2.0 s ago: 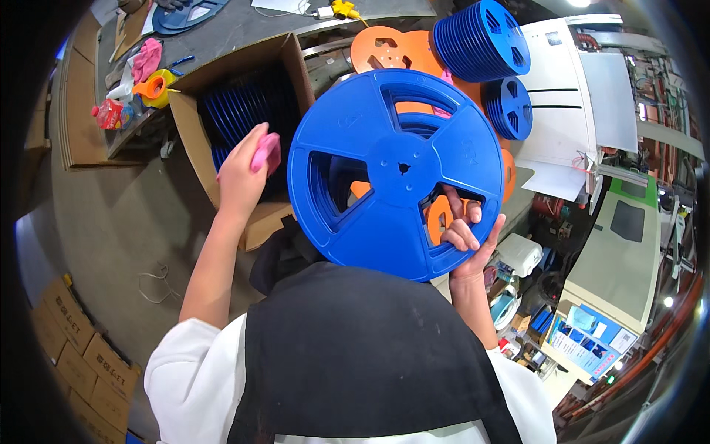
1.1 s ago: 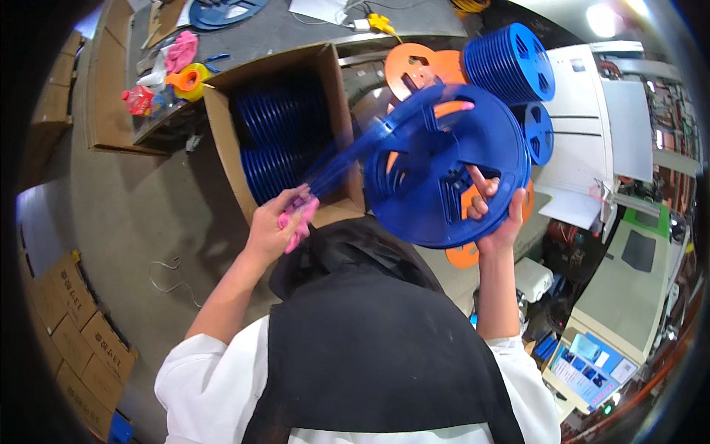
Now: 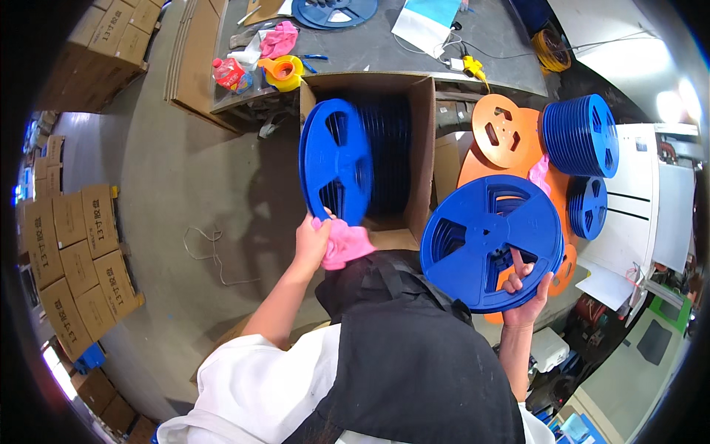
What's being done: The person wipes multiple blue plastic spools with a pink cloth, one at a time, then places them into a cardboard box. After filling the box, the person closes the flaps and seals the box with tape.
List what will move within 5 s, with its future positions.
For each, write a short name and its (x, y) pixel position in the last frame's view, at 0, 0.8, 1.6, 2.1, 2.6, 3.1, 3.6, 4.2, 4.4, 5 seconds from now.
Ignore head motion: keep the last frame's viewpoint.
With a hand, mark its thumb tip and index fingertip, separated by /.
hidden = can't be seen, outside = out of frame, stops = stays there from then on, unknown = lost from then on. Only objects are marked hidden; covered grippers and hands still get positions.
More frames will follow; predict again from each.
blue plastic spool: (336, 164) (331, 139) hidden hidden hidden hidden hidden hidden hidden hidden
blue plastic spool: (490, 239) (501, 241) (490, 245) (501, 234) (458, 190) (425, 187) (379, 179) (314, 150) (317, 143) hidden
blue plastic spool: hidden hidden hidden hidden (524, 254) (508, 249) (490, 245) (494, 247) (494, 248) (497, 222)
pink cloth: (345, 243) (347, 190) (436, 197) (379, 211) (379, 266) (355, 268) (342, 258) (323, 208) (326, 199) (368, 158)
left hand: (328, 220)/(326, 211) (349, 176)/(342, 165) (440, 219)/(456, 199) (387, 218)/(416, 199) (386, 246)/(395, 238) (355, 242)/(366, 235) (336, 235)/(342, 226) (318, 181)/(309, 180) (321, 170)/(314, 170) (364, 160)/(364, 142)
right hand: (552, 271)/(529, 269) (561, 296)/(537, 292) (561, 304)/(533, 308) (568, 294)/(547, 290) (569, 268)/(544, 265) (557, 270)/(534, 269) (552, 260)/(529, 262) (552, 268)/(529, 267) (552, 271)/(529, 270) (572, 283)/(546, 279)

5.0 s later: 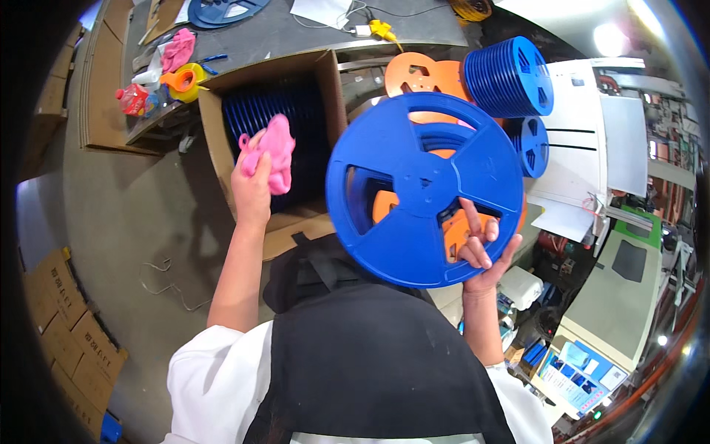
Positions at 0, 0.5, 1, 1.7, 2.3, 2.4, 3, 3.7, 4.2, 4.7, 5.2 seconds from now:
blue plastic spool: (425, 186) (403, 201) (410, 200) (351, 154) (312, 167) (310, 167) (225, 149) hidden hidden hidden hidden
blue plastic spool: hidden hidden hidden (462, 197) (435, 201) (434, 201) (431, 208) (423, 185) (383, 195) (399, 201) (402, 177)
pink cloth: (273, 152) (371, 171) (283, 164) (306, 255) (289, 260) (289, 259) (255, 211) (268, 196) (404, 178) (323, 175) (278, 198)
left hand: (270, 155)/(266, 136) (370, 198)/(378, 174) (285, 191)/(292, 164) (299, 232)/(307, 226) (275, 236)/(283, 227) (274, 235)/(282, 226) (237, 184)/(234, 189) (270, 188)/(263, 172) (419, 237)/(433, 210) (314, 209)/(327, 188) (299, 215)/(322, 201)
right hand: (524, 234)/(494, 236) (506, 238)/(476, 253) (510, 240)/(482, 251) (503, 196)/(478, 200) (500, 202)/(472, 207) (500, 203)/(472, 209) (492, 216)/(464, 218) (514, 219)/(485, 218) (488, 226)/(457, 240) (489, 231)/(466, 240) (514, 198)/(476, 190)

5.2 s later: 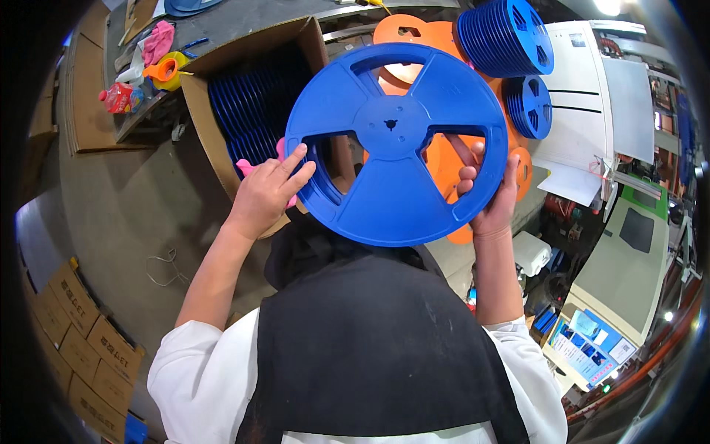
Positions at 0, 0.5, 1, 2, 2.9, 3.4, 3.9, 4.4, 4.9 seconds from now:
blue plastic spool: (393, 133) (337, 128) (308, 131) (263, 132) (234, 146) (210, 126) (214, 116) hidden hidden
blue plastic spool: hidden (461, 155) (435, 161) (425, 174) (426, 177) (428, 176) (430, 166) (371, 155) (394, 164)
pink cloth: (266, 170) (292, 239) (285, 239) (261, 232) (262, 208) (245, 182) (252, 188) (378, 144) (312, 152)
left hand: (290, 185)/(311, 167) (272, 218)/(285, 204) (263, 219)/(276, 202) (242, 216)/(248, 202) (242, 190)/(242, 182) (229, 160)/(220, 162) (256, 182)/(252, 174) (402, 194)/(419, 160) (322, 197)/(331, 180)
right hand: (518, 153)/(476, 145) (517, 165)/(487, 162) (503, 171)/(476, 177) (502, 180)/(479, 177) (501, 184)/(476, 184) (499, 186)/(475, 190) (507, 189)/(481, 190) (481, 166)/(453, 193) (498, 190)/(472, 211)

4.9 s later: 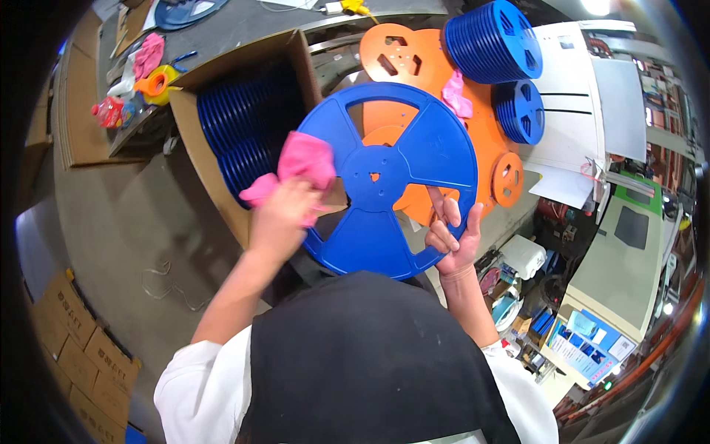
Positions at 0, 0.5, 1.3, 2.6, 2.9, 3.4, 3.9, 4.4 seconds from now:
blue plastic spool: (378, 179) (381, 152) (343, 163) (284, 119) (241, 115) (218, 124) hidden hidden
pink cloth: (297, 169) (245, 181) (289, 263) (260, 164) (262, 149) (271, 147) (285, 169) (440, 118)
left hand: (308, 213)/(316, 196) (283, 197)/(302, 173) (280, 243)/(288, 234) (241, 160)/(218, 157) (251, 144)/(241, 143) (256, 143)/(257, 138) (272, 164)/(256, 160) (223, 196)/(195, 186)
right hand: (483, 200)/(458, 223) (502, 167)/(477, 181) (468, 180)/(446, 174) (346, 122)/(332, 136) (285, 116)/(278, 127) (240, 129)/(236, 138) (246, 173)/(254, 138) (431, 120)/(447, 115)

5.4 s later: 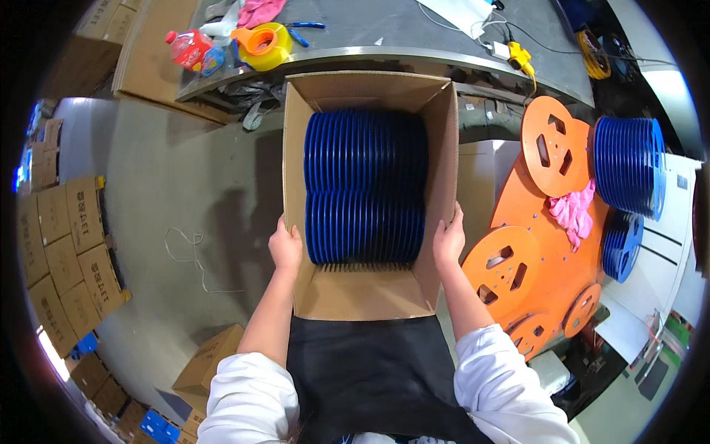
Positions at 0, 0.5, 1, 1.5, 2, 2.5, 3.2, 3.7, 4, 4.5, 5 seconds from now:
left hand: (294, 226)/(285, 214) (276, 282)/(274, 261) (279, 278)/(278, 266) (279, 280)/(280, 268) stops
right hand: (440, 221)/(456, 203) (410, 182)/(429, 169) (414, 178)/(422, 176) (416, 180)/(417, 168) (407, 178)/(407, 174) (395, 179)/(399, 174) (383, 177)/(386, 177) (380, 177)/(377, 173) (374, 177)/(377, 174) (369, 174)/(366, 172) (360, 172)/(359, 171)

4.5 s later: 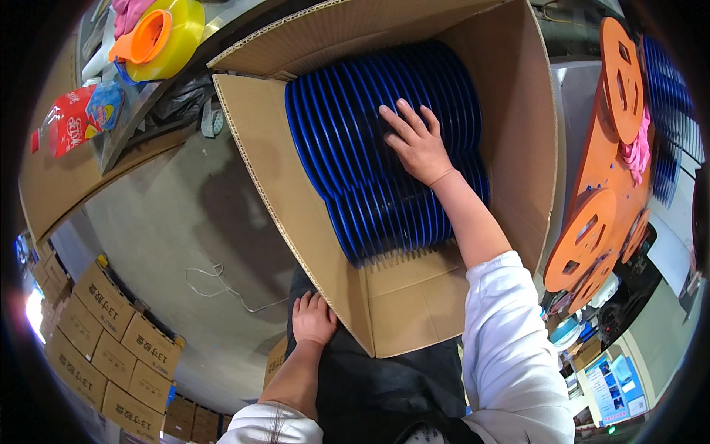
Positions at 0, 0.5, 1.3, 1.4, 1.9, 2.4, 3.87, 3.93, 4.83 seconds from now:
cardboard box: (388, 170) (388, 170) (388, 170) (388, 170) (388, 170) (388, 170) (392, 172) (392, 171) (397, 158)
left hand: (331, 308)/(323, 296) (330, 309)/(325, 297) (331, 309)/(325, 296) (331, 308)/(325, 296) (332, 309)/(326, 296) (330, 308)/(325, 296) (278, 160)/(286, 127) (291, 168)/(296, 132) (368, 26)/(357, 21)
right hand: (397, 143)/(391, 142) (383, 145)/(382, 144) (370, 152)/(364, 144) (369, 152)/(358, 146) (352, 161)/(352, 149) (343, 166)/(341, 157) (423, 203)/(431, 219) (425, 203)/(430, 219) (446, 161)/(467, 138)

